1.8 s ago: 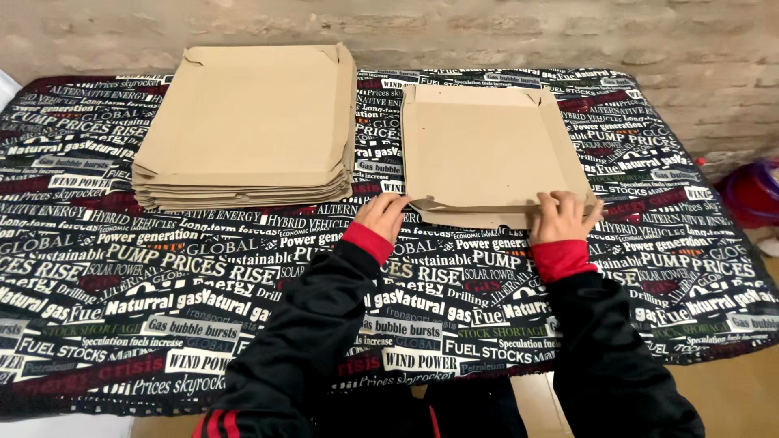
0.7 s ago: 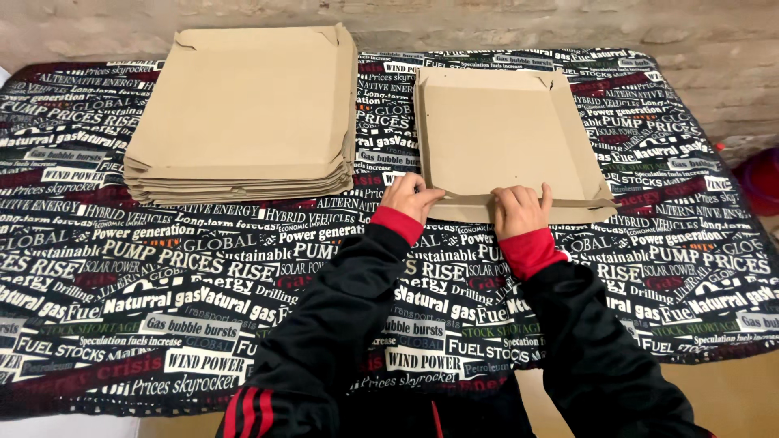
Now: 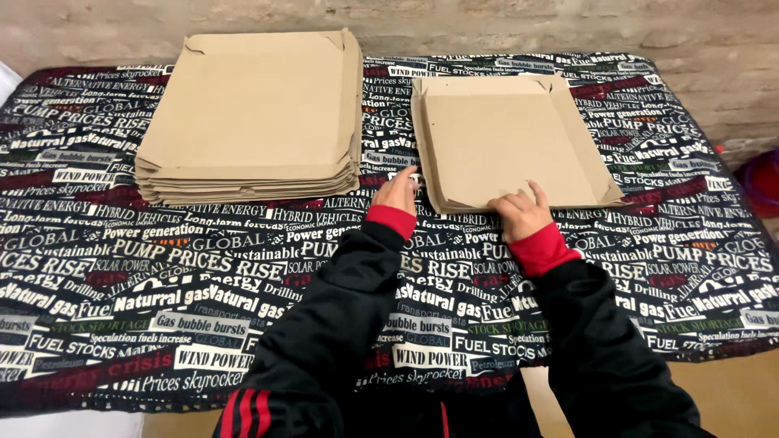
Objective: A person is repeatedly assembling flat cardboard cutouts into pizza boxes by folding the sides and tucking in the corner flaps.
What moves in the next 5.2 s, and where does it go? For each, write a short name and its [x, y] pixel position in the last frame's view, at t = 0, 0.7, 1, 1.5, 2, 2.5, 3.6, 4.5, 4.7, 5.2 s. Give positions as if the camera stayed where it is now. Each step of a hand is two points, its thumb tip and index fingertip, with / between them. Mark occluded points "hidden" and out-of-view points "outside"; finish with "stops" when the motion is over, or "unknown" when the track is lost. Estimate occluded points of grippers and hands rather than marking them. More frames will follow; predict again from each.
brown cardboard pizza box: [509, 141] [561, 136] [529, 142] [514, 145] [517, 147] [523, 147] [522, 138] [537, 141] [556, 136] [569, 140]
left hand: [412, 188]/[421, 170] [413, 189]/[416, 179] [413, 189]/[414, 180] [409, 190]/[410, 176] [418, 186]/[417, 181] [439, 188]/[435, 186] [397, 166]/[396, 163] [405, 178]/[404, 178] [406, 177]/[405, 176] [422, 181]/[423, 172]
right hand: [507, 208]/[493, 203] [499, 172]/[506, 151] [501, 189]/[496, 177] [493, 207]/[484, 195] [491, 205]/[485, 190] [491, 205]/[484, 190] [595, 196]/[588, 195] [521, 208]/[532, 210] [560, 209]/[571, 208] [517, 194]/[523, 170]

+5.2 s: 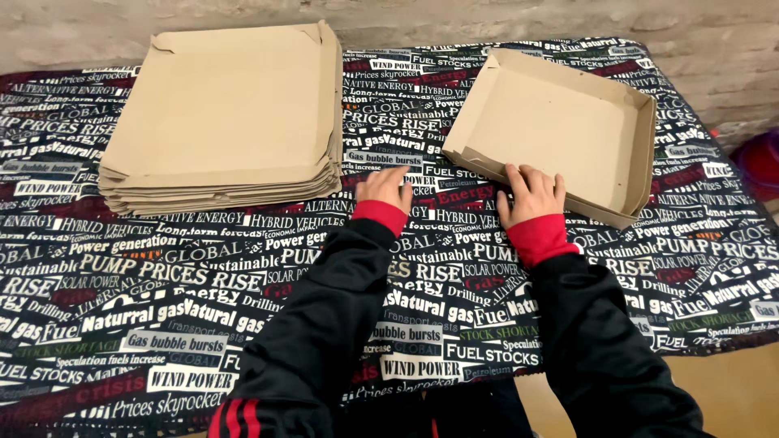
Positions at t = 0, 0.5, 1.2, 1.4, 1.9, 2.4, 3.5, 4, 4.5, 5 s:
brown cardboard pizza box: [554, 134] [557, 130] [555, 132] [527, 132] [541, 126] [568, 136] [560, 150] stops
left hand: [404, 181]/[405, 172] [465, 184]/[464, 148] [442, 169]/[441, 140] [400, 148]/[403, 125] [401, 158]/[404, 141] [402, 156]/[406, 146] [455, 191]/[460, 187] [465, 184]/[467, 179] [464, 184]/[465, 179] [473, 185]/[473, 179]
right hand: [503, 192]/[508, 167] [502, 195]/[510, 166] [512, 187]/[502, 174] [523, 198]/[509, 204] [497, 200]/[524, 163] [590, 231]/[592, 201] [506, 209]/[514, 196] [506, 214]/[511, 194] [505, 209]/[511, 194] [499, 215]/[520, 193]

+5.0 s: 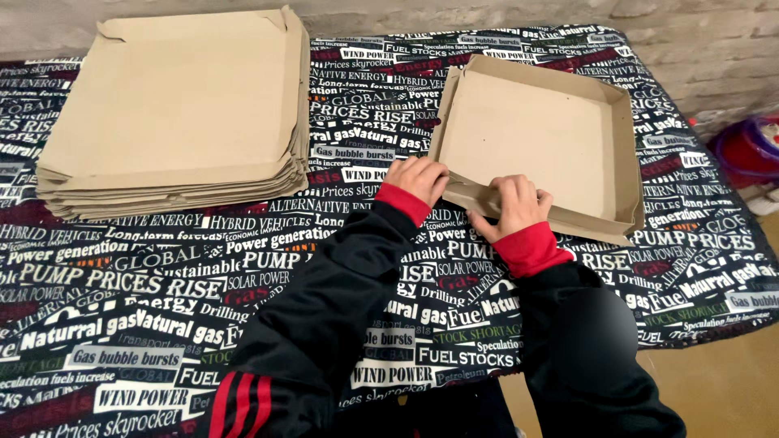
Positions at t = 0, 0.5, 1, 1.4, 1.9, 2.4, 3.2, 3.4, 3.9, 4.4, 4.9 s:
brown cardboard pizza box: [537, 145] [534, 141] [533, 144] [534, 143] [532, 145] [533, 125] [575, 144] [566, 149] [547, 148] [534, 146] [530, 140]
left hand: [448, 180]/[447, 174] [419, 192]/[426, 182] [442, 184]/[441, 179] [445, 185]/[445, 183] [440, 183]/[437, 169] [444, 188]/[438, 172] [470, 206]/[458, 176] [457, 189]/[455, 164] [435, 180]/[435, 155] [425, 179]/[414, 150] [406, 169]/[396, 137]
right hand: [474, 211]/[495, 187] [482, 199]/[487, 199] [470, 195]/[477, 197] [468, 195]/[475, 198] [460, 188]/[458, 175] [476, 146]/[477, 135] [702, 204]/[734, 204] [686, 229]/[708, 233] [651, 237]/[668, 241] [648, 229]/[659, 230] [664, 203]/[666, 202]

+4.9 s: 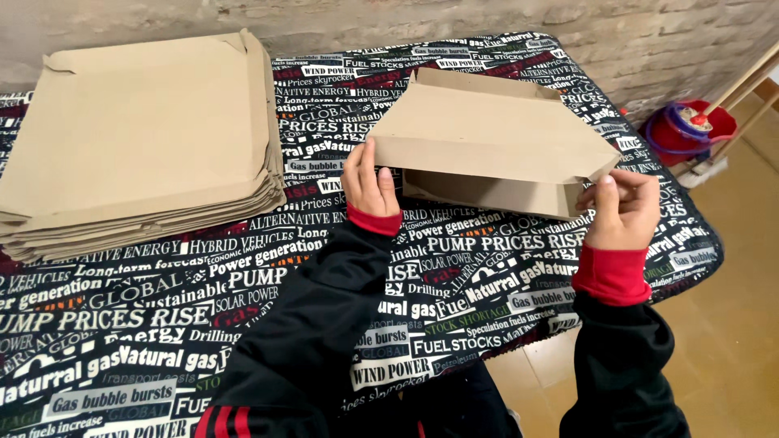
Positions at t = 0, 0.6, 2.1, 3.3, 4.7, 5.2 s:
brown cardboard pizza box: [491, 136] [500, 136] [480, 178] outside outside outside
left hand: [382, 173]/[370, 145] [412, 176]/[412, 163] [373, 217]/[386, 186] outside [5, 205]/outside outside
right hand: [609, 180]/[610, 179] [593, 199]/[595, 198] [543, 255]/[565, 235] [538, 256]/[546, 245] unknown

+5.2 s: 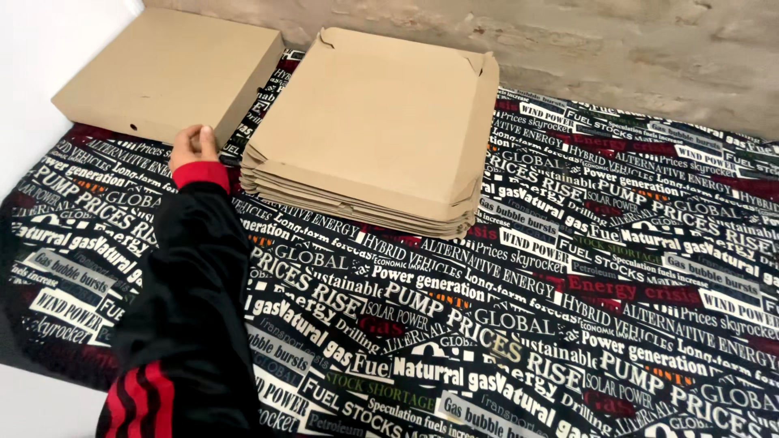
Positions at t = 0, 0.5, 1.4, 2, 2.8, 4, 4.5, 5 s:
brown cardboard pizza box: [174, 73] [183, 131] stops
brown cardboard pizza box: [377, 117] [377, 117] [380, 121] [621, 249] [669, 274] [691, 296] [752, 289] [715, 278]
left hand: [216, 132]/[204, 129] [388, 223]/[390, 194] [387, 189]/[393, 188] [622, 334]/[637, 335] [520, 299]/[508, 282] [532, 299]/[538, 290] [529, 297]/[531, 289] [525, 298]/[529, 289]

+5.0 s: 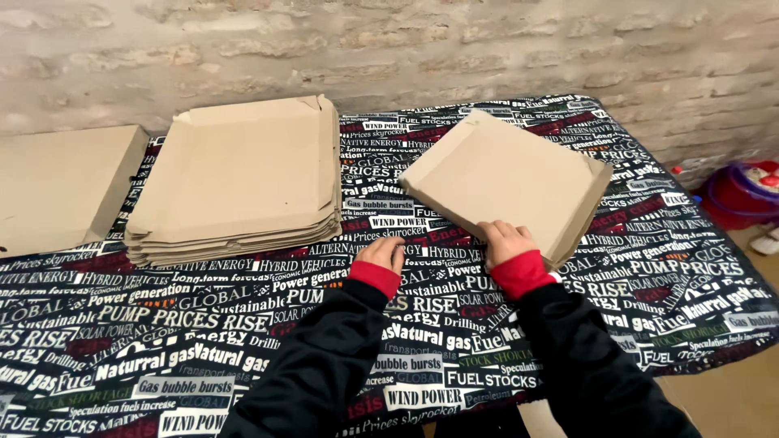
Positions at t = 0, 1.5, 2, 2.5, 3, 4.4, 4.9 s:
brown cardboard pizza box: [509, 185] [508, 197] [516, 198] [513, 195] [489, 197] [508, 199] [508, 200]
left hand: [401, 249]/[403, 242] [419, 237]/[419, 234] [431, 243]/[443, 236] [432, 245]/[443, 237] [393, 224]/[401, 217] [418, 232]/[423, 212] [421, 233]/[426, 210]
right hand: [494, 241]/[484, 224] [488, 256]/[483, 239] [482, 256]/[478, 245] [454, 252]/[459, 236] [458, 262]/[456, 263] [462, 261]/[468, 223] [473, 254]/[467, 225]

